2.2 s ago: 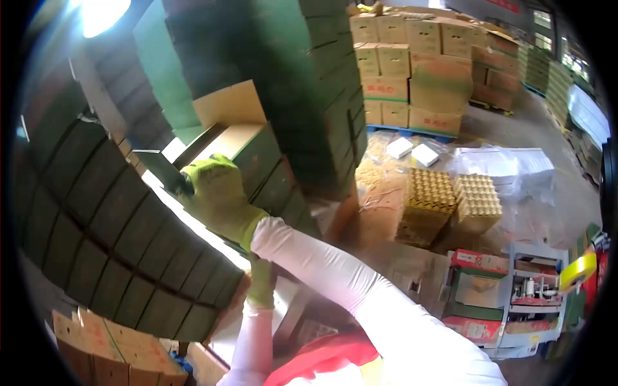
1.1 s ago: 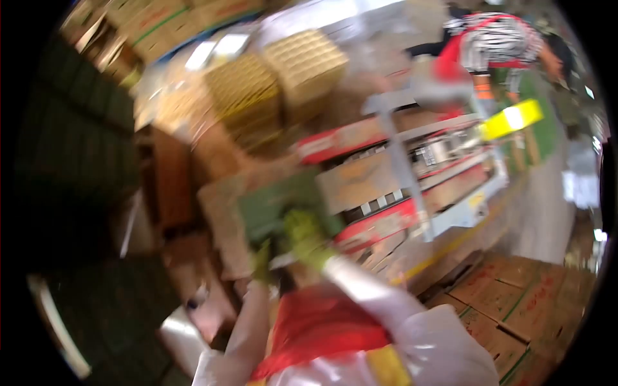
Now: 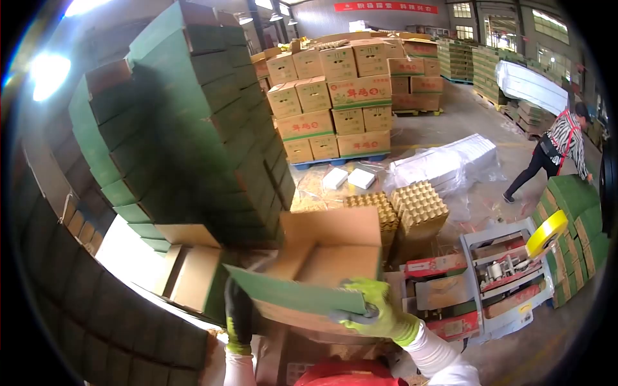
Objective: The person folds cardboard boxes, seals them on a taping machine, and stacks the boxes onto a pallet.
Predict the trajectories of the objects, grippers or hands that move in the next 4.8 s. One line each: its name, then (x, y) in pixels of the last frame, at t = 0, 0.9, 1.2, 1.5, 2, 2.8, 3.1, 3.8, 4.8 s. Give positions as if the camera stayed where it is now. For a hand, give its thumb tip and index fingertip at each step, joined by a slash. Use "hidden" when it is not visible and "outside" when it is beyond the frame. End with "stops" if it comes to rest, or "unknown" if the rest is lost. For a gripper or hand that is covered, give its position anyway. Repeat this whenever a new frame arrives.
green cardboard box: (319, 275) (384, 308) (381, 309) (396, 300) (394, 309) (444, 302) (444, 302) hidden hidden
green cardboard box: (191, 275) (191, 275) (191, 275) (191, 275) (191, 275) (191, 275) (202, 269) (369, 300) (371, 302)
left hand: (242, 306)/(241, 286) (360, 310)/(348, 298) (353, 309)/(345, 299) (341, 304)/(335, 296) (339, 312)/(336, 301) (308, 322)/(295, 306) (289, 311)/(274, 296) (329, 315)/(323, 300) (348, 311)/(345, 302)
right hand: (336, 319)/(335, 294) (379, 320)/(383, 303) (372, 315)/(379, 298) (348, 303)/(349, 288) (361, 315)/(374, 296) (236, 327)/(233, 298) (197, 308)/(195, 297) (388, 327)/(389, 312) (363, 324)/(369, 304)

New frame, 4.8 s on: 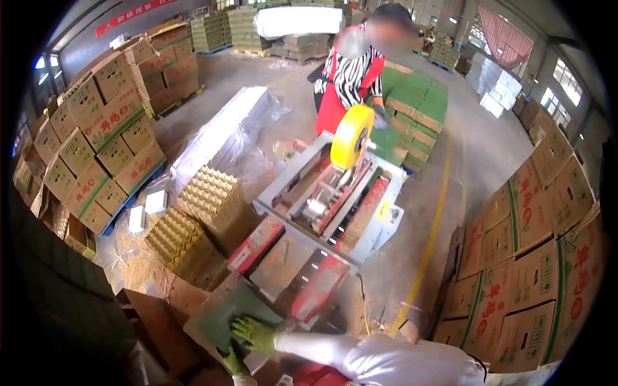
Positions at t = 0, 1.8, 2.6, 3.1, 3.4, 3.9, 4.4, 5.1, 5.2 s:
green cardboard box: (237, 320) (239, 321) (237, 322) (286, 323) hidden hidden hidden hidden hidden
left hand: (231, 341)/(222, 335) (227, 332)/(229, 325) (222, 338)/(216, 332) (354, 314)/(343, 315) (416, 251)/(412, 251) (439, 177)/(436, 177) (431, 141)/(429, 142) (446, 101)/(442, 95) (445, 99)/(440, 94)
right hand: (249, 347)/(233, 328) (247, 343)/(236, 331) (381, 350)/(381, 342) (440, 292)/(439, 289) (466, 286)/(466, 288) (454, 216)/(451, 220) (464, 186)/(462, 191) (445, 98)/(444, 95) (440, 94)/(438, 90)

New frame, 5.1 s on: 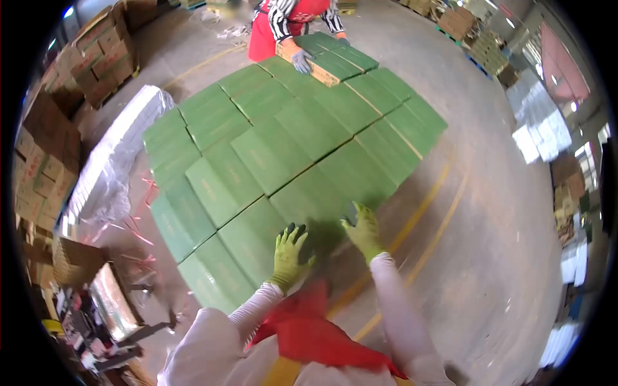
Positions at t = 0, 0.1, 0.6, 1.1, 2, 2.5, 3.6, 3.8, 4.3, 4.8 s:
sealed green box: (314, 125) (314, 125) (314, 125) (281, 93) (267, 90) stops
sealed green box: (357, 176) (357, 176) (357, 176) (357, 176) (357, 176) (359, 175) (332, 102) (299, 76) (292, 73) (292, 73)
sealed green box: (259, 236) (259, 236) (259, 236) (259, 236) (259, 236) (259, 236) (259, 236) (259, 236) (259, 236) (263, 249)
sealed green box: (309, 203) (309, 203) (309, 203) (309, 203) (309, 203) (309, 203) (309, 203) (309, 203) (309, 203) (315, 215)
left hand: (310, 252)/(306, 228) (327, 234)/(319, 210) (341, 226)/(326, 206) (341, 220)/(324, 204) (332, 213)/(313, 197) (350, 163)/(333, 149) (322, 82)/(311, 61) (306, 75)/(291, 57) (274, 339)/(265, 347) (216, 306)/(213, 301)
right hand: (343, 220)/(353, 203) (341, 194)/(348, 176) (335, 163)/(335, 152) (296, 122)/(296, 105) (335, 182)/(327, 155) (385, 192)/(378, 198) (362, 110)/(357, 116) (331, 88)/(329, 91) (373, 200)/(363, 189) (331, 193)/(333, 194)

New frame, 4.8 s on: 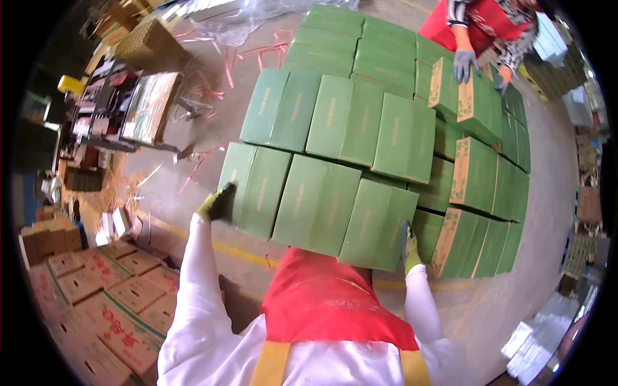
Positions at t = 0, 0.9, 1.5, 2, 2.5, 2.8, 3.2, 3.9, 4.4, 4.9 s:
sealed green box: (253, 188) (267, 191) (281, 196) (274, 177) (274, 177) (274, 177) (274, 177) (267, 192) stops
sealed green box: (317, 205) (336, 207) (345, 207) (340, 192) (340, 192) (340, 192) (340, 192) (333, 213) stops
sealed green box: (379, 225) (399, 223) stops
sealed green box: (280, 109) (280, 109) (280, 109) (283, 110) (294, 111) (287, 118) (290, 113) stops
sealed green box: (345, 120) (345, 120) (345, 120) (349, 124) (355, 129) (355, 127) (347, 135) (356, 129) stops
sealed green box: (406, 137) (406, 137) (406, 137) (408, 138) (411, 146) stops
left hand: (231, 198)/(233, 190) (249, 202)/(234, 189) (249, 197)/(237, 190) (259, 123)/(260, 117) (261, 131)/(263, 129) (264, 131)/(263, 129) (261, 129)/(262, 129) (246, 199)/(244, 200) (239, 212)/(248, 207) (231, 223)/(242, 216)
right hand: (405, 223)/(404, 222) (429, 230)/(427, 229) (437, 231)/(437, 231) (425, 155)/(436, 154) (426, 172)/(444, 168) (418, 131)/(439, 120) (352, 104)/(371, 89) (380, 249)/(367, 235) (368, 242)/(346, 232) (306, 259)/(300, 252)

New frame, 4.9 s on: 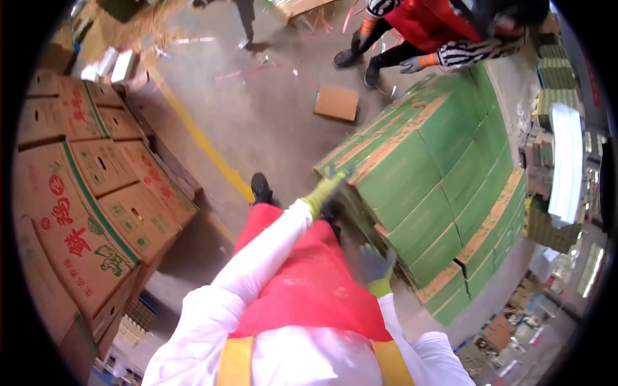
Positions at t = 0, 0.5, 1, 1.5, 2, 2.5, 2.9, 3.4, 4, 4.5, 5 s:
left hand: (339, 174)/(337, 170) (216, 197)/(221, 196) (325, 175)/(327, 166) (318, 235)/(314, 230) (413, 304)/(411, 293) (437, 293)/(432, 288) (424, 290)/(425, 275) (310, 263)/(301, 244) (165, 110)/(168, 104) (95, 73)/(97, 73) unknown
right hand: (384, 248)/(375, 237) (338, 169)/(349, 155) (349, 233)/(347, 228) (354, 290)/(353, 289) (419, 328)/(417, 316) (444, 324)/(442, 317) (436, 327)/(435, 321) (337, 254)/(343, 245) (253, 69)/(253, 70) outside unknown

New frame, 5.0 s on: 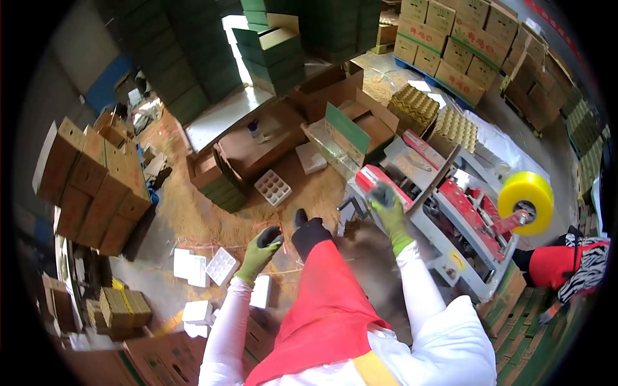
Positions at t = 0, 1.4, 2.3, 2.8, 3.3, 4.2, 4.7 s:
green cardboard box: (270, 41) (270, 41) (365, 104) (376, 87) (359, 65) hidden hidden
green cardboard box: hidden hidden (279, 51) (279, 51) (288, 43) (376, 110) (377, 107)
left hand: (280, 239)/(277, 227) (313, 111)/(314, 107) (342, 124)/(339, 110) (355, 131)/(358, 125) (282, 99)/(282, 96) (353, 134)/(351, 122) (266, 104)/(262, 104)
right hand: (369, 202)/(378, 185) (272, 56)/(287, 41) (388, 101)/(401, 94) (352, 110)/(365, 104) (283, 56)/(286, 51) (365, 127)/(379, 126) (269, 80)/(272, 71)

